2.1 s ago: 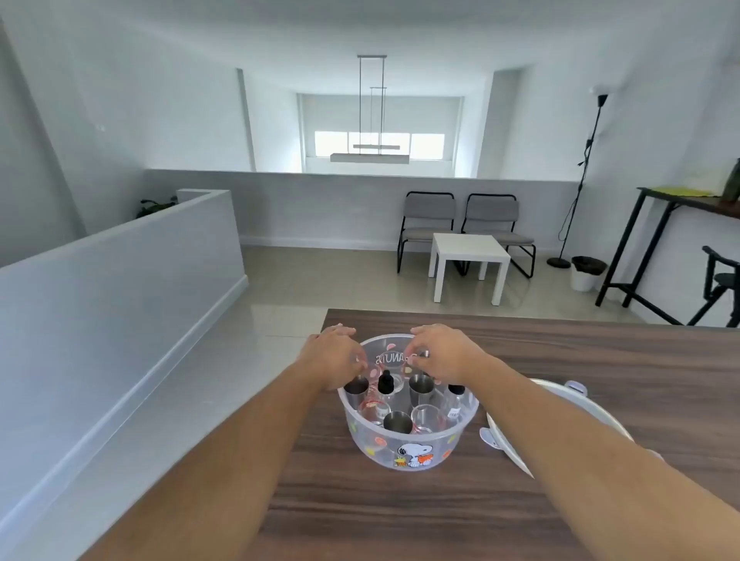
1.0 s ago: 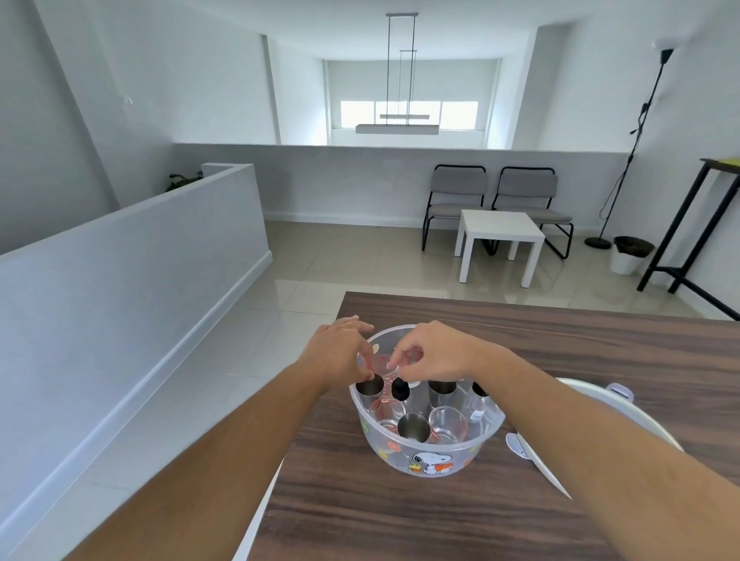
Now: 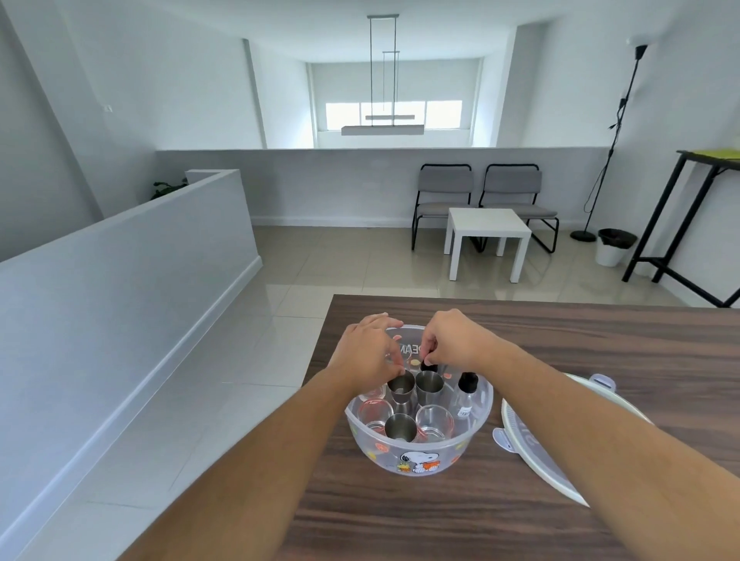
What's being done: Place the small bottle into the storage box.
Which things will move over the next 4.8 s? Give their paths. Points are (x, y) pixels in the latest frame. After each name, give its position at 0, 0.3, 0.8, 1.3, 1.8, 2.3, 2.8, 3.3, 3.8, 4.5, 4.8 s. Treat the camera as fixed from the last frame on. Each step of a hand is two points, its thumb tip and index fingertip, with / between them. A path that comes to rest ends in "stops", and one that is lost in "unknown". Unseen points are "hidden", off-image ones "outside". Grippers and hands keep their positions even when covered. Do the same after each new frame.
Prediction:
steel jigger: (401, 391) (405, 390) (402, 387) (406, 396) (414, 399) (409, 394) (382, 360) (363, 354) (411, 374) (423, 410) (422, 408)
steel jigger: (429, 389) (429, 389) (429, 389) (429, 389) (429, 389) (429, 389) (429, 389) (429, 389) (441, 407) (462, 423) (459, 419)
small clear glass cup: (434, 423) (434, 423) (434, 423) (434, 423) (434, 423) (430, 424) (426, 425) (399, 411) (397, 404) stops
left hand: (404, 365)/(404, 364) (410, 367)/(410, 365) (384, 402)/(381, 385) (365, 382)/(363, 365) (406, 401)/(404, 388) (405, 394)/(407, 397) (372, 354)/(375, 355) (352, 349)/(352, 349) (402, 367)/(407, 368) (413, 399)/(423, 391) (383, 399)/(379, 377)
right hand: (428, 357)/(423, 361) (422, 361)/(418, 364) (407, 387)/(406, 382) (405, 400)/(407, 398) (428, 392)/(440, 389) (437, 409)/(455, 408) (440, 428)/(433, 430) (401, 387)/(396, 390) (437, 399)/(445, 392) (440, 412)/(460, 415) (416, 369)/(422, 382)

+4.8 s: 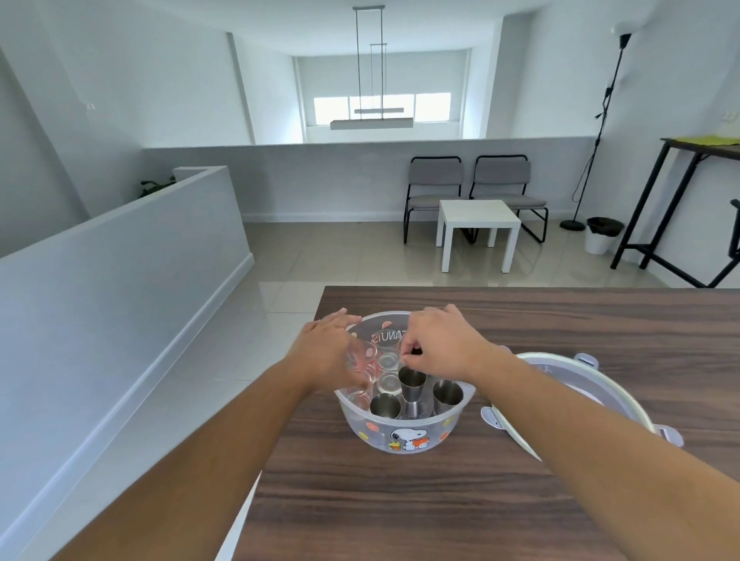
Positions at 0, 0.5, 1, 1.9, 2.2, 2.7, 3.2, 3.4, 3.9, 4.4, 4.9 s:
small black-capped dropper bottle: (415, 354) (415, 354) (415, 354) (415, 354) (415, 354) (416, 356) (406, 351) (400, 351) (406, 358) (406, 395) (407, 398)
small black-capped dropper bottle: (453, 377) (453, 377) (453, 377) (453, 377) (453, 377) (453, 368) (433, 409) stops
steel jigger: (412, 390) (412, 390) (412, 390) (412, 390) (412, 390) (412, 390) (412, 390) (411, 389) (428, 368) (429, 363) (429, 358)
left hand: (373, 381)/(369, 361) (368, 379)/(364, 369) (376, 371)/(374, 354) (386, 339)/(386, 341) (388, 339)/(386, 343) (424, 340)/(421, 337) (412, 333)/(409, 335) (402, 332)/(399, 331) (407, 339)/(406, 337) (408, 377)/(408, 373) (397, 380)/(400, 362)
right hand: (404, 351)/(410, 364) (388, 354)/(390, 361) (379, 343)/(375, 351) (419, 333)/(408, 329) (432, 322)/(423, 325) (449, 358)/(451, 350) (436, 355)/(437, 354) (411, 360)/(423, 364) (433, 336)/(439, 339) (434, 333)/(445, 338) (437, 382)/(426, 374)

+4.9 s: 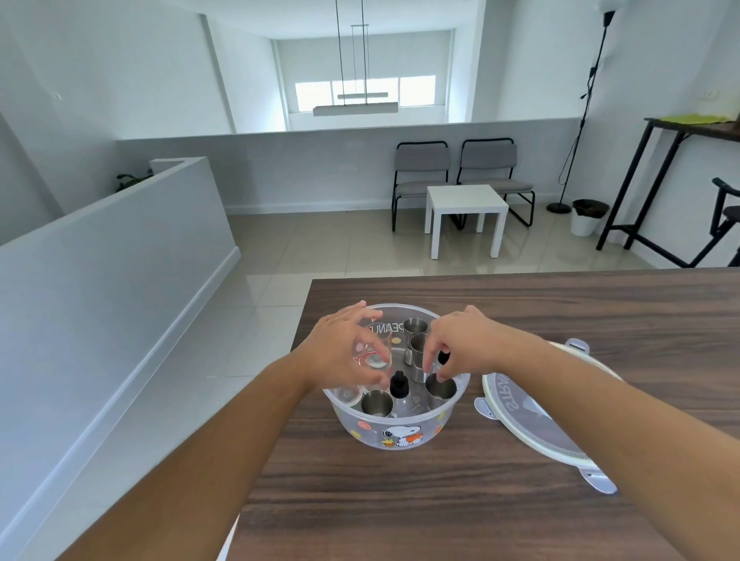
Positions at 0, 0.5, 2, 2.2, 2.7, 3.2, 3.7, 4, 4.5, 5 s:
small black-capped dropper bottle: (399, 392) (399, 392) (399, 392) (399, 395) (445, 390) stops
steel jigger: (416, 352) (416, 352) (416, 352) (416, 352) (416, 352) (428, 351) (439, 347) (430, 328) stops
steel jigger: (439, 390) (410, 367) (402, 353) (402, 353) (402, 353) (402, 353) (400, 343) stops
steel jigger: (377, 405) (377, 405) (364, 398) (364, 397) (404, 387) stops
steel jigger: (415, 329) (415, 329) (415, 329) (415, 329) (415, 329) (415, 329) (415, 329) (413, 330) (400, 325) (402, 326)
left hand: (389, 376)/(391, 358) (372, 372)/(376, 368) (364, 380)/(363, 379) (364, 376)/(364, 376) (403, 360)/(399, 363) (394, 349)/(402, 345) (399, 344)/(398, 349) (399, 346)/(399, 347) (394, 343)/(396, 344) (392, 356)/(400, 347)
right hand: (430, 376)/(419, 368) (397, 350)/(396, 353) (398, 377)/(399, 368) (397, 382)/(390, 379) (447, 381)/(441, 378) (443, 343)/(430, 347) (436, 347)/(447, 350) (412, 323)/(419, 329) (407, 320)/(410, 328) (422, 314)/(424, 317)

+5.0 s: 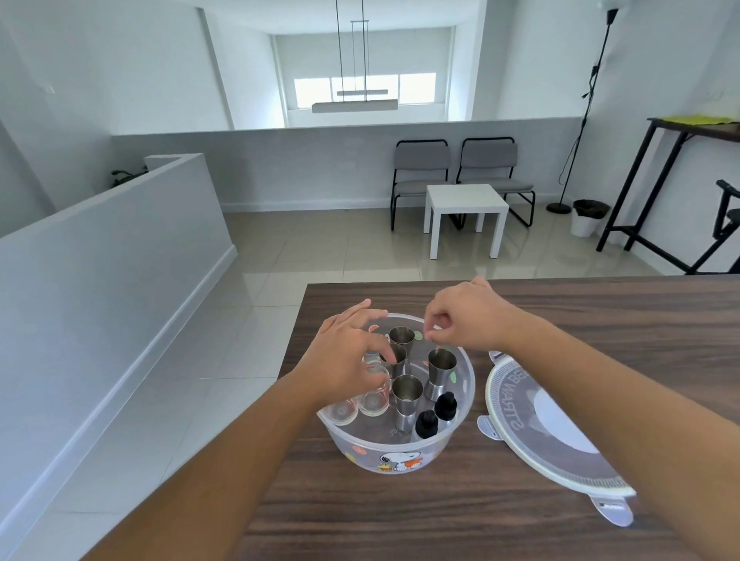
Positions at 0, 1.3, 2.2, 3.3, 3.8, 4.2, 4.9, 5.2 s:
steel jigger: (439, 372) (439, 372) (439, 372) (422, 375) (421, 367) (425, 359) stops
steel jigger: (406, 401) (406, 398) (440, 375) (444, 379) (444, 379) (443, 376) (442, 377) (441, 388)
left hand: (390, 373)/(398, 364) (393, 367)/(398, 356) (394, 364)/(394, 365) (391, 364)/(395, 363) (393, 361)/(397, 363) (389, 359)/(392, 363) (409, 381)/(409, 370) (435, 423)/(431, 407)
right hand: (423, 328)/(425, 331) (422, 382)/(404, 378) (447, 370)/(456, 370) (417, 348)/(433, 356) (410, 343)/(422, 349) (444, 372)/(446, 372) (450, 356)/(451, 361) (450, 405)/(441, 391)

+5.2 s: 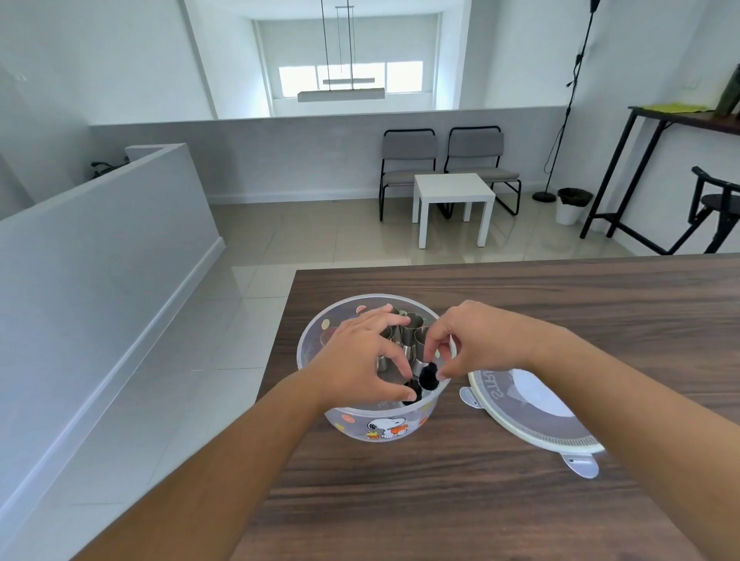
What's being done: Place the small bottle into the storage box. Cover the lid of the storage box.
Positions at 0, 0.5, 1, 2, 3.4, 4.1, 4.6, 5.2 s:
small black-capped dropper bottle: (429, 381) (419, 374) (403, 354) (403, 353) (401, 350) (402, 349) (408, 354) (416, 362)
small black-capped dropper bottle: (412, 394) (394, 388) (388, 370) (388, 370) (387, 366) (388, 366) (394, 370) (402, 376)
left hand: (418, 390)/(415, 376) (399, 376)/(399, 369) (392, 352)/(387, 349) (393, 364)/(389, 342) (393, 357)/(386, 339) (388, 356)/(381, 338) (493, 378)/(494, 343) (522, 439)/(520, 410)
right hand: (432, 373)/(424, 361) (418, 359)/(413, 353) (397, 333)/(397, 325) (411, 315)/(413, 325) (403, 340)/(394, 326) (404, 338)/(396, 323) (517, 353)/(509, 337) (554, 460)/(548, 440)

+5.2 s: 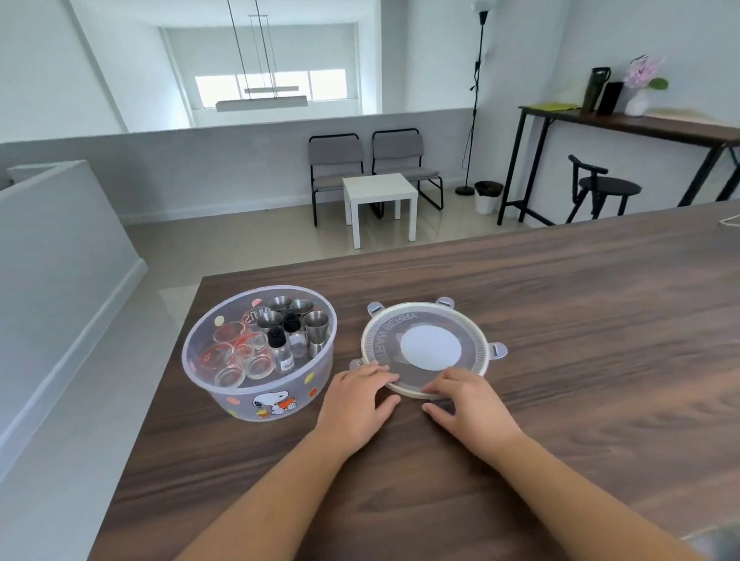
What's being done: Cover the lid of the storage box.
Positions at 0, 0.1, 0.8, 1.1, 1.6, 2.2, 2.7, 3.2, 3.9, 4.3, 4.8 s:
round clear Snoopy storage box: (262, 354) (262, 354) (262, 354) (262, 354) (262, 354) (262, 354) (262, 354) (261, 370) (275, 362) stops
round clear lid with clips: (425, 348) (428, 350) (391, 258) (302, 280) (275, 325) (272, 330) (272, 329) (263, 331) (277, 326) stops
left hand: (400, 392)/(400, 369) (401, 392)/(404, 373) (322, 257)/(319, 251) (218, 288)/(221, 291) (205, 329)/(205, 345) (199, 333)/(198, 332) (204, 339)/(215, 329) (196, 370)/(213, 342) (230, 387)/(228, 351) (234, 381)/(230, 353) (227, 345)/(226, 326)
right hand: (425, 404)/(422, 389) (437, 405)/(432, 398) (447, 246)/(473, 187) (368, 268)/(374, 250) (324, 305)/(327, 297) (320, 308)/(320, 298) (320, 308)/(311, 288) (283, 382)/(270, 351) (296, 369)/(309, 341) (293, 374)/(310, 342) (263, 389)/(259, 366)

